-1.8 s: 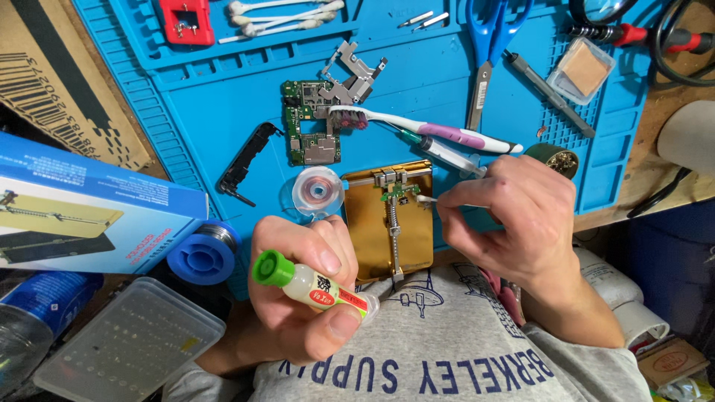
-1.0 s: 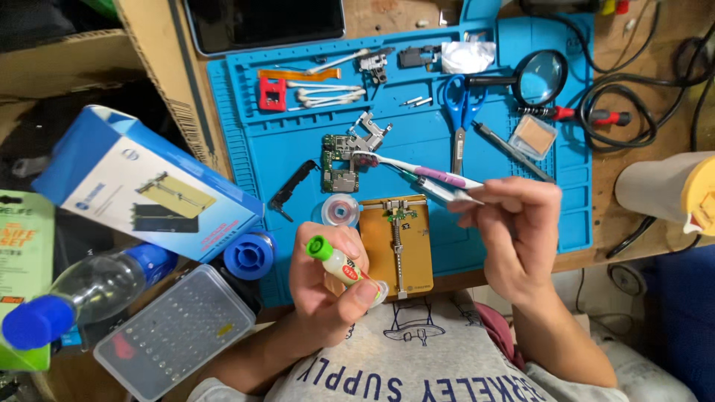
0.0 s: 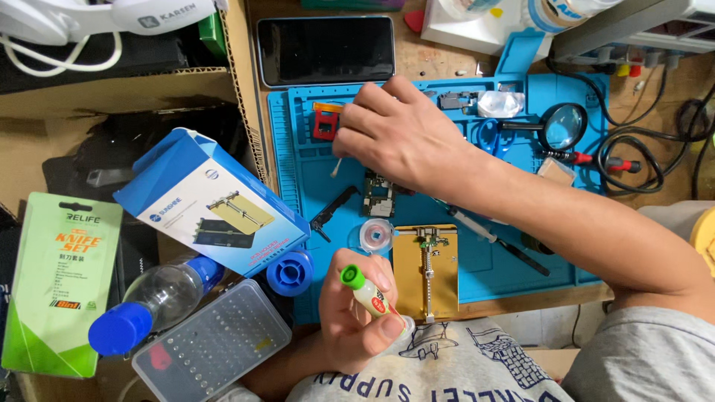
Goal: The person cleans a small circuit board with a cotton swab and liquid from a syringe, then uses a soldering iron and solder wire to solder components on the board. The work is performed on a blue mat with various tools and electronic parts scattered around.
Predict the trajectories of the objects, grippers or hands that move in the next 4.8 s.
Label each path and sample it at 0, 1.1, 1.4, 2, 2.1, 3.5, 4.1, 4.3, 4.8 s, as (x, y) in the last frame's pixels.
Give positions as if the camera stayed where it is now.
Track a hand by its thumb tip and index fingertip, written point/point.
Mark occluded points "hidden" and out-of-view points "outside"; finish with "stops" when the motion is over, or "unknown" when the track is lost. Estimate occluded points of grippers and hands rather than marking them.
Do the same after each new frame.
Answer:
green-capped flux syringe: (375, 300) (383, 302) (404, 292) (439, 299) (441, 302) (443, 307) (443, 314) (429, 312) (409, 308)
white cotton swab: (338, 163) (348, 146) stops
left hand: (401, 317)/(379, 287) (409, 318)/(389, 289) (423, 308)/(426, 289) (455, 320)/(457, 319) (455, 319)/(459, 320) (460, 316)/(460, 330) (469, 328)/(463, 338) (468, 336)/(447, 341) (425, 350)/(431, 288)
right hand: (337, 144)/(347, 138) (361, 147)/(370, 135) (451, 235)/(466, 200) (469, 380)/(493, 277) (470, 378)/(494, 278) (457, 375)/(475, 275) (456, 380)/(465, 294) (517, 389)/(480, 251) (426, 333)/(403, 299)

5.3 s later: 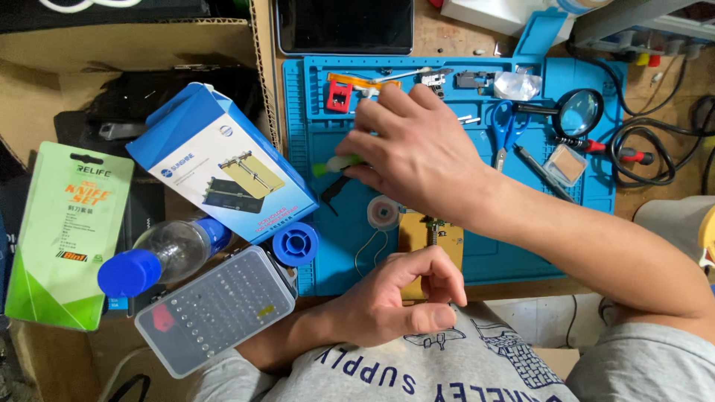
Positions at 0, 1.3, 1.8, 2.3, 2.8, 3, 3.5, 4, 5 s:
green-capped flux syringe: (338, 164) (354, 156) stops
black curved tweezers: (538, 238) (538, 238) (538, 238) (538, 238) (538, 238) (541, 236) (544, 243) (499, 236) (501, 173)
left hand: (453, 314)/(458, 301) (469, 295)/(473, 330) (491, 321)/(481, 302) (431, 248)/(424, 236) (443, 262)/(442, 271) (439, 257)/(437, 268) (437, 258)/(439, 269) (430, 249)/(434, 264) (455, 299)/(454, 292)
right hand: (344, 168)/(352, 147) (562, 227)/(550, 244) (508, 204)/(517, 191) (510, 217)/(523, 202) (524, 240)/(541, 232) (522, 241)/(538, 228) (524, 248)/(539, 248) (483, 241)/(486, 229) (470, 167)/(472, 162)

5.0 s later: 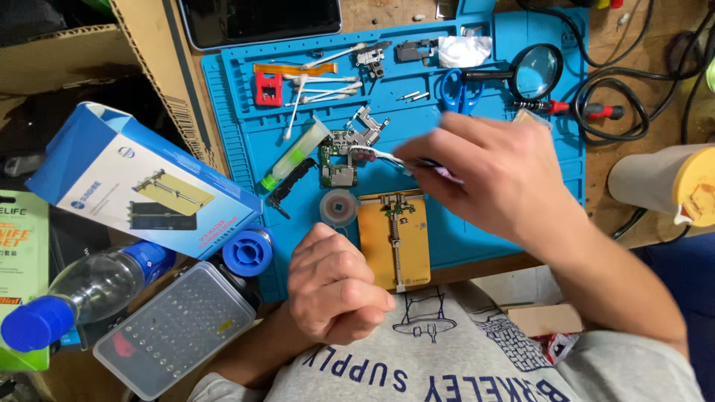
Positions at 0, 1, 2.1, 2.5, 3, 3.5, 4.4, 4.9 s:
white cotton swab: (295, 108) (283, 129) (429, 218) (426, 218) (428, 217) (428, 221) (338, 133) (283, 125)
black curved tweezers: (430, 166) (288, 121) (465, 218) (462, 218) (460, 214) (457, 214) (363, 123) (280, 119)
left hand: (380, 314)/(393, 298) (377, 321)/(386, 315) (392, 303)/(404, 294) (390, 303)/(402, 295) (388, 302)/(401, 296) (386, 303)/(400, 295) (370, 331)/(384, 324) (361, 331)/(371, 326)
right hand: (404, 160)/(406, 154) (291, 98)/(300, 96) (435, 214)/(438, 215) (429, 217)/(433, 216) (433, 216)/(436, 214) (433, 216)/(435, 217) (337, 129)/(345, 119) (290, 114)/(284, 100)

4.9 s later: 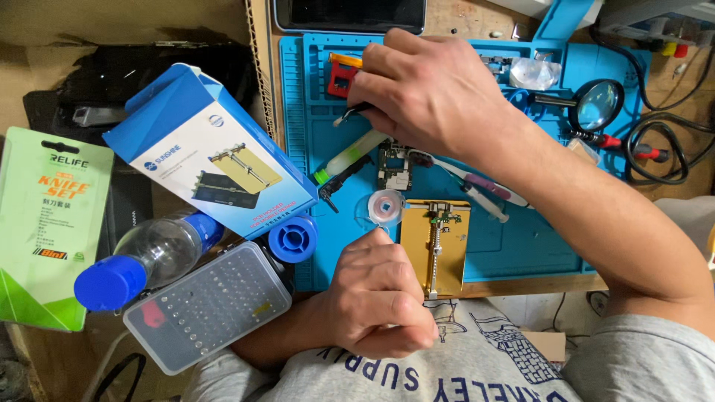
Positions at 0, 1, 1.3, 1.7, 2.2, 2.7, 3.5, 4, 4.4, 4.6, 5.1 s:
white cotton swab: (349, 114) (366, 102) (375, 99) stops
black curved tweezers: (362, 107) (388, 95) (460, 58) (596, 166) (575, 220) (520, 210) (575, 190) (679, 218) (582, 237) (552, 222) (556, 199)
pink and white toothbrush: (469, 178) (469, 178) (469, 178) (469, 178) (469, 178) (470, 179) (507, 147) stops
left hand: (435, 330)/(433, 327) (442, 326)/(441, 325) (446, 321)/(444, 325) (467, 324)/(460, 318) (506, 303)/(479, 293) (470, 278)/(455, 268) (436, 309)/(439, 293) (444, 329)/(439, 309) (402, 305)/(401, 287) (392, 291)/(369, 251) (454, 309)/(456, 284)
right hand: (362, 104)/(361, 89) (372, 106)/(381, 78) (435, 76)/(448, 29) (548, 159)/(563, 156) (541, 205)/(553, 201) (490, 208)/(510, 202) (549, 182)/(576, 168) (661, 207)/(658, 197) (558, 218)/(565, 213) (532, 215)/(535, 209) (531, 192)/(542, 179)

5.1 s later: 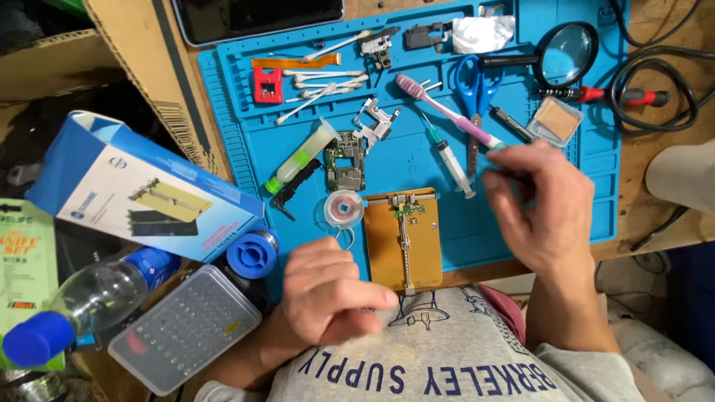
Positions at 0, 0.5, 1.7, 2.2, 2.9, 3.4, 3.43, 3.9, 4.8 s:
black curved tweezers: (516, 176) (482, 174) (479, 226) (476, 222) (459, 216) (462, 228) (461, 230) (456, 234) (456, 238)
left hand: (375, 327)/(393, 293) (360, 314)/(372, 276) (381, 251)/(390, 249) (397, 243)/(396, 237) (397, 246)/(398, 240) (400, 247)/(399, 242) (400, 248)/(400, 242) (398, 251)/(400, 245) (402, 254)/(406, 249)
right hand: (490, 172)/(497, 156) (458, 174)/(481, 169) (459, 235)/(464, 220) (464, 231)/(468, 217) (451, 218)/(457, 212) (454, 235)/(460, 226) (452, 235)/(460, 226) (445, 234)/(455, 230) (453, 236)/(464, 231)

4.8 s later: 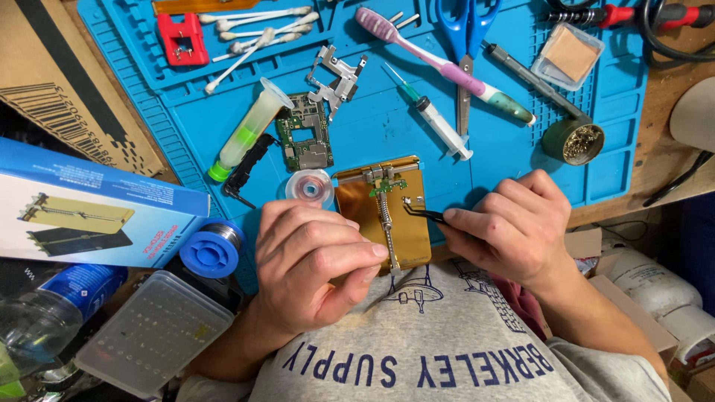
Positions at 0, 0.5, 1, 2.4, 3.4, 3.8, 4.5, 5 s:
black curved tweezers: (445, 218) (443, 226) (469, 213) (458, 201) (454, 206) (448, 210) (455, 194) (455, 197)
tiny metal charging port: (419, 200) (419, 200) (419, 200) (406, 194) (402, 195) (401, 194) (398, 182) (396, 182)
left hand: (376, 254)/(381, 249) (378, 253)/(381, 250) (379, 255)/(384, 249) (374, 251)/(380, 249) (377, 258)/(383, 252) (378, 267)/(384, 256) (379, 275)/(379, 264) (377, 269)/(379, 263)
right hand: (441, 216)/(453, 210) (439, 226)/(452, 215) (452, 217)/(468, 211) (443, 208)/(456, 191) (441, 211)/(456, 201) (439, 214)/(450, 206) (437, 200)/(450, 189) (441, 207)/(453, 194)

